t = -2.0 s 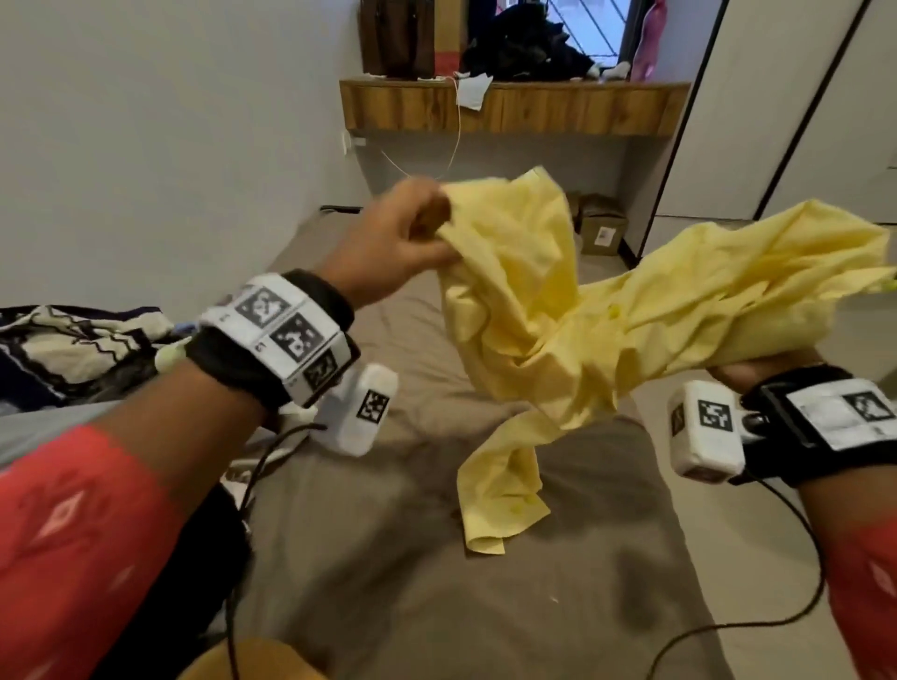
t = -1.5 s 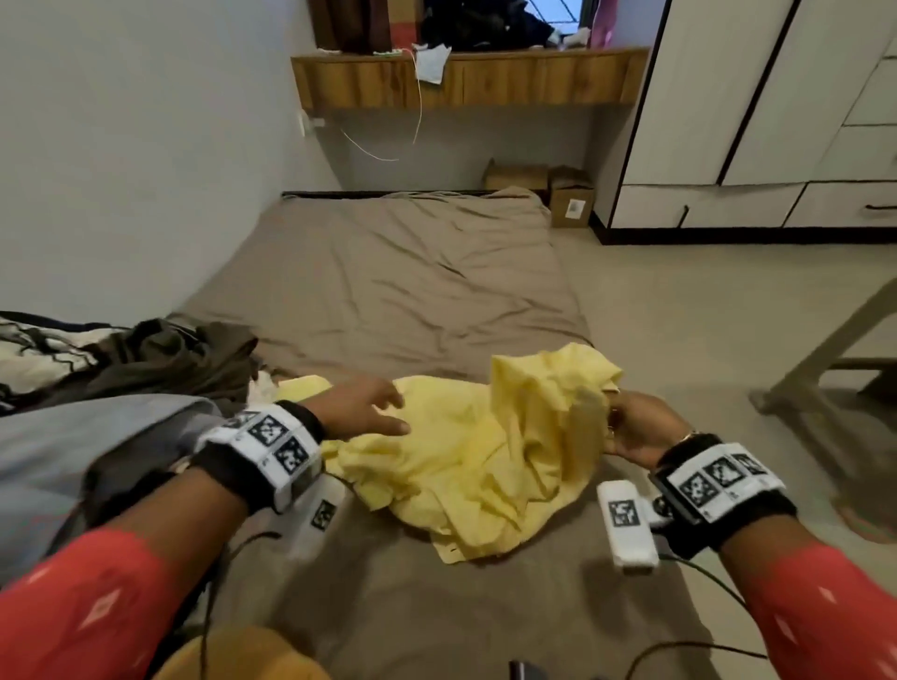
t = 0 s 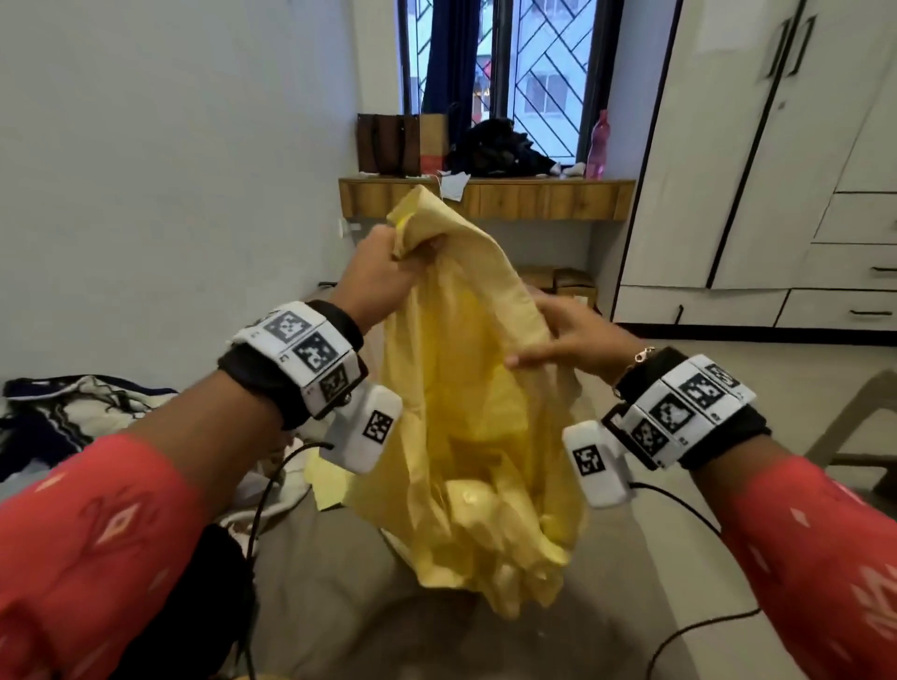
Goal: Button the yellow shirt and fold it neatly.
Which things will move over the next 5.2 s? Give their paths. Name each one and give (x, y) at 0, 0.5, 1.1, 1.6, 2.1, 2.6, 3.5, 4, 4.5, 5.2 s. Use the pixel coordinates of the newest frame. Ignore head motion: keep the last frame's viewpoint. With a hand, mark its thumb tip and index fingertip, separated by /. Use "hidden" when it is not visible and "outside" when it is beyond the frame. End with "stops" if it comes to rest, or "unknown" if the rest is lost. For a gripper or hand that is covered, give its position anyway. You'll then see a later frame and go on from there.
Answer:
yellow button-up shirt: (469, 414) (464, 412) (450, 447) (461, 411) (456, 556) (465, 555) (452, 541) (453, 548) (458, 550) (456, 543)
left hand: (445, 245)/(444, 258) (371, 262)/(321, 211) (428, 201)/(430, 232) (356, 128)/(366, 148) (385, 490)/(379, 492) (456, 485)/(454, 484) (355, 466)/(351, 480) (417, 490)/(426, 501) (421, 487)/(405, 487) (441, 500)/(447, 483)
right hand: (501, 356)/(495, 325) (586, 248)/(592, 250) (484, 439)/(485, 420) (604, 395)/(585, 412) (542, 528)/(560, 541) (516, 484)/(520, 478) (528, 456)/(528, 455) (483, 588)/(467, 553) (494, 481)/(509, 494) (466, 492)/(474, 493)

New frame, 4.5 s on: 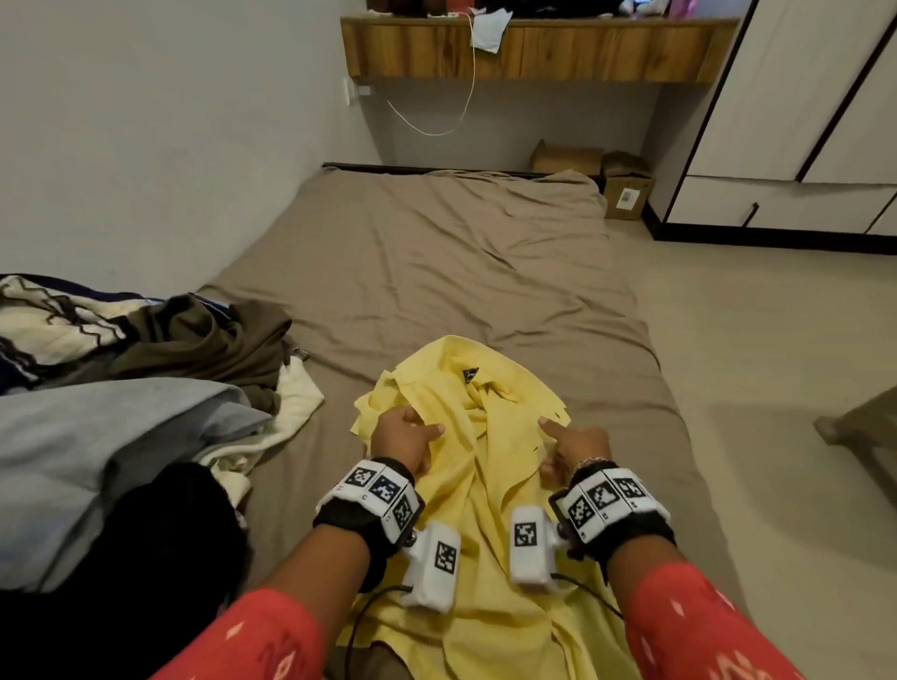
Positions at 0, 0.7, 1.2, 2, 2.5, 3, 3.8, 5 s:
yellow button-up shirt: (484, 505) (485, 512) (493, 539) (490, 570) (494, 583) (495, 585) (485, 563) (473, 565)
left hand: (441, 428)/(421, 431) (467, 457)/(476, 437) (473, 472)/(470, 482) (488, 497)/(488, 515) (478, 497)/(487, 515) (499, 496)/(500, 520) (486, 483)/(483, 499) (474, 538)/(476, 526)
right hand: (531, 425)/(549, 440) (499, 447)/(511, 453) (512, 456)/(519, 469) (501, 503)/(517, 515) (512, 511)/(503, 518) (494, 502)/(500, 513) (500, 490)/(504, 503) (480, 533)/(484, 529)

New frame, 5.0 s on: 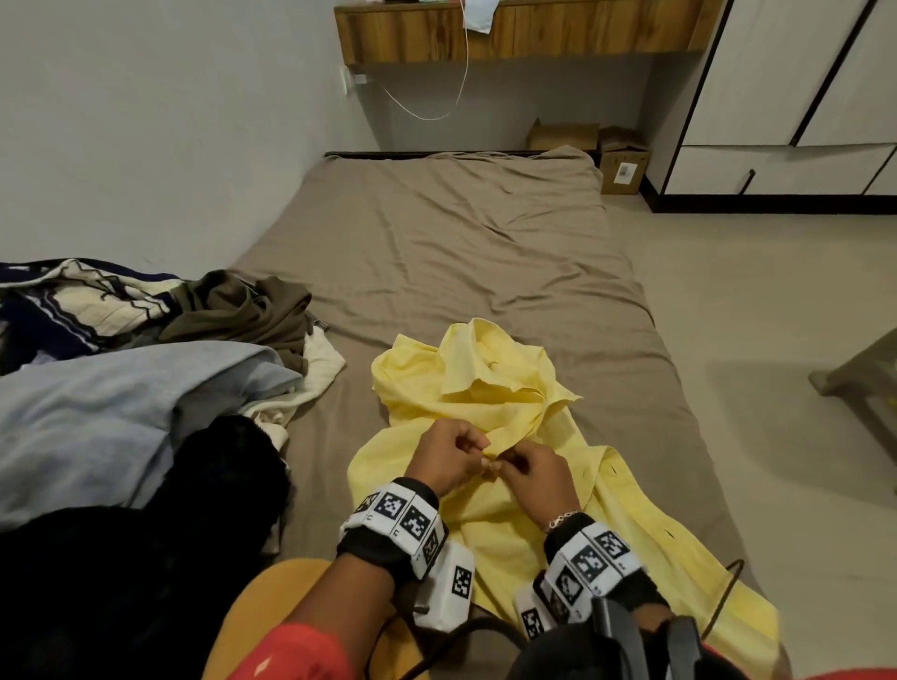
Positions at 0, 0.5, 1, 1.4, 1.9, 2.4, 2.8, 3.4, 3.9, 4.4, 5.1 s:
yellow button-up shirt: (488, 484) (491, 480) (488, 475) (519, 475) (518, 481) (515, 486) (513, 488) (518, 482) (516, 478) (527, 475) (519, 470)
left hand: (487, 462)/(488, 450) (476, 413)/(474, 403) (460, 399)/(463, 388) (511, 429)/(505, 428) (496, 438)/(507, 437) (509, 441)/(505, 440) (507, 437)/(508, 437) (513, 428)/(515, 439) (514, 421)/(520, 436) (539, 402)/(541, 412) (472, 455)/(480, 444)
right hand: (492, 459)/(496, 457) (495, 450)/(495, 455) (516, 436)/(519, 453) (535, 431)/(539, 433) (538, 433)/(536, 426) (524, 441)/(525, 437) (534, 443)/(521, 441) (524, 434)/(524, 437) (524, 425)/(528, 428) (543, 451)/(555, 439) (561, 451)/(564, 454)

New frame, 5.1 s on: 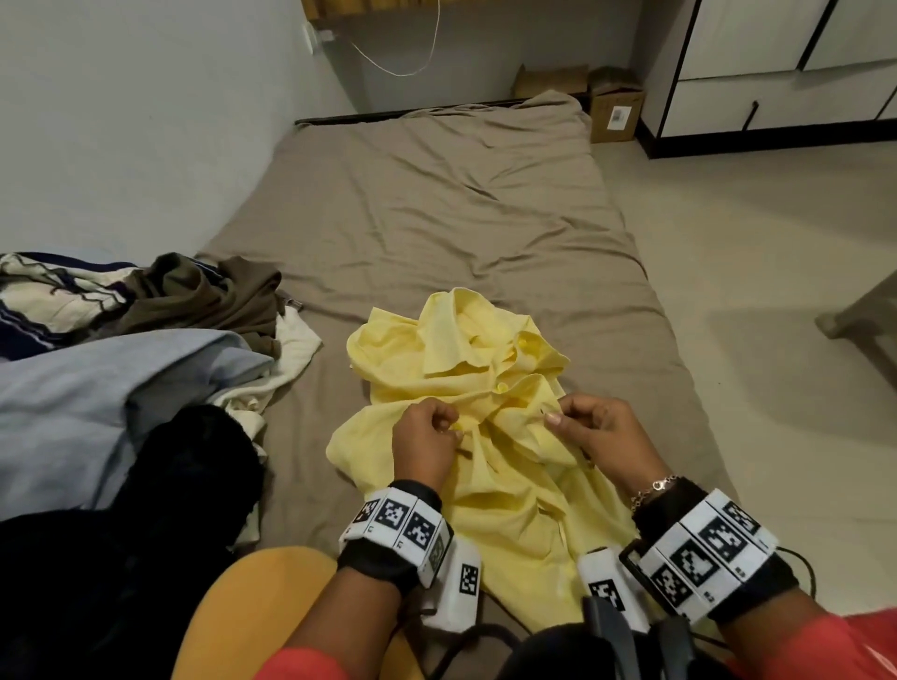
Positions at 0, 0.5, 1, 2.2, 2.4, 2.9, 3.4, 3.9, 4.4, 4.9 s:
yellow button-up shirt: (498, 442) (503, 453) (511, 458) (503, 459) (504, 460) (511, 466) (492, 445) (498, 438) (491, 447) (514, 452)
left hand: (450, 429)/(458, 417) (500, 408)/(505, 402) (511, 414)/(514, 418) (508, 408)/(511, 407) (503, 405)/(494, 393) (512, 406)/(516, 416) (488, 359)/(496, 374) (455, 440)/(465, 420) (434, 437)/(448, 442) (519, 414)/(523, 409)
right hand: (539, 420)/(541, 422) (516, 426)/(521, 422) (523, 414)/(528, 407) (512, 422)/(517, 418) (515, 419)/(514, 417) (531, 404)/(526, 413) (497, 446)/(509, 422) (543, 412)/(541, 415) (517, 462)/(528, 461) (523, 416)/(538, 412)

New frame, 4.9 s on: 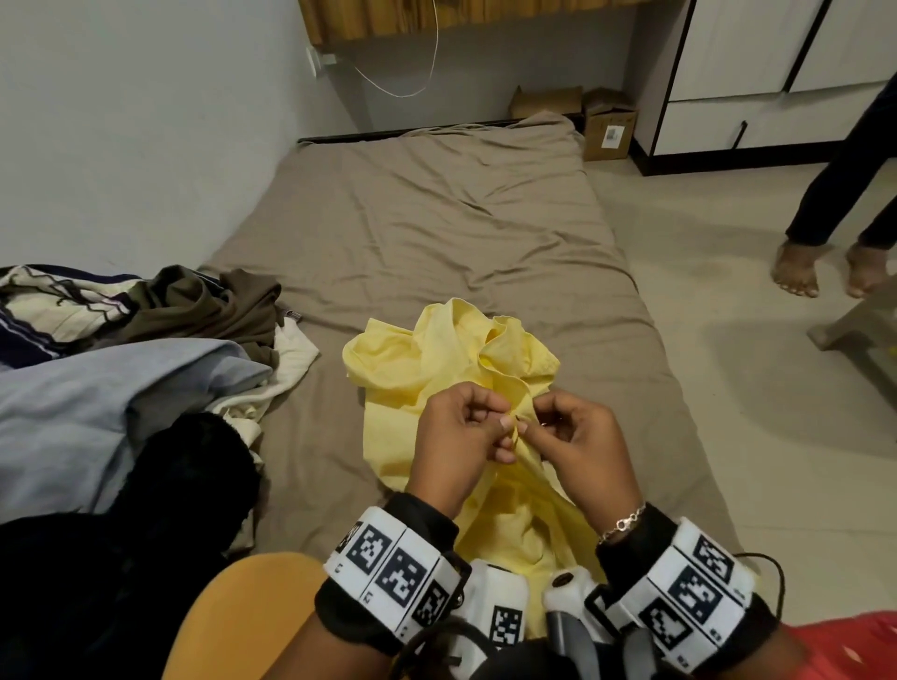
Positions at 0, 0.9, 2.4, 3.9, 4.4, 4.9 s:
left hand: (507, 419)/(510, 413) (514, 406)/(506, 404) (499, 448)/(480, 437) (495, 425)/(497, 424) (501, 416)/(510, 422) (490, 416)/(502, 417)
right hand: (510, 421)/(524, 417) (513, 416)/(518, 425) (504, 431)/(511, 429) (508, 433)/(504, 427) (513, 423)/(508, 426) (506, 427)/(503, 416)

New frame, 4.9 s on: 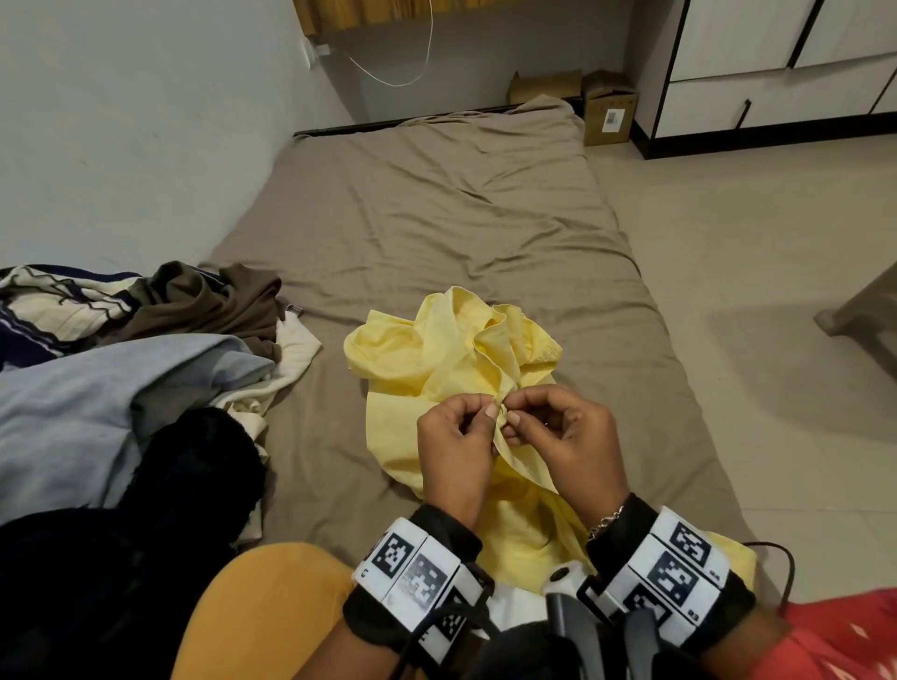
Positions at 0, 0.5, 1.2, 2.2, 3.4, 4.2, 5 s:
yellow button-up shirt: (500, 446) (505, 446) (500, 445) (499, 444) (497, 433) (516, 425) (509, 423)
left hand: (492, 402)/(503, 403) (498, 403)/(505, 408) (493, 408)/(503, 406) (494, 399)/(507, 410) (487, 382)/(508, 401) (498, 416)/(498, 407) (495, 400)/(501, 385)
right hand: (507, 414)/(504, 402) (511, 412)/(507, 408) (506, 418)/(505, 408) (506, 406)/(501, 399) (498, 405)/(498, 391) (546, 392)/(548, 406) (522, 378)/(528, 374)

